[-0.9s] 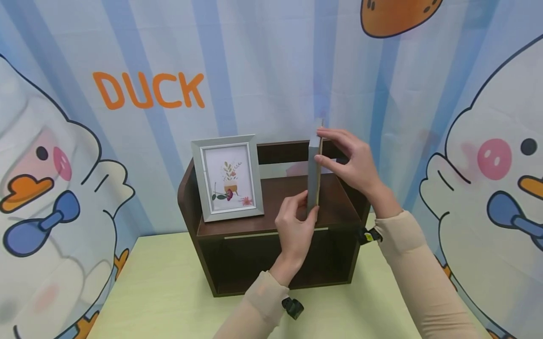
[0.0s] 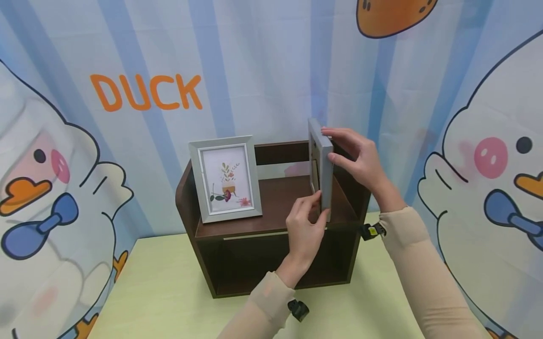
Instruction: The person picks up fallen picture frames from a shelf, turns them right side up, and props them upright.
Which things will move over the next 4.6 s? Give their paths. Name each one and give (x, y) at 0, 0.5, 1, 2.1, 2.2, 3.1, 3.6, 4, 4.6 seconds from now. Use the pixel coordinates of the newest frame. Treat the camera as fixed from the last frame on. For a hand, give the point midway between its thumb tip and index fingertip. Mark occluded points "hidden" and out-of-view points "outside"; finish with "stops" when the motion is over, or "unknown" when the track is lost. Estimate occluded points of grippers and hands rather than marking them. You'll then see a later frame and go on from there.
gold-trimmed picture frame with leaf print: (321, 169) (321, 170) (321, 169) (312, 170) (311, 170) (306, 173) stops
left hand: (320, 198) (315, 202) (310, 202) (285, 199) (284, 199) (277, 201) (278, 198) (291, 183) (300, 177)
right hand: (323, 146) (324, 146) (322, 146) (304, 149) (303, 149) (291, 153) (298, 148) (307, 148) (300, 155)

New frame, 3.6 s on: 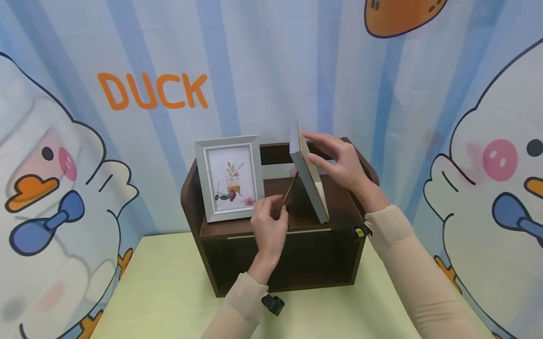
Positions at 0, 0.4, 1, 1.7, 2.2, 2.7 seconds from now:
left hand: (283, 198) (296, 183) (306, 177) (297, 178) (287, 180) (280, 180)
right hand: (304, 148) (313, 149) (305, 155) (309, 156) (313, 157) (319, 161)

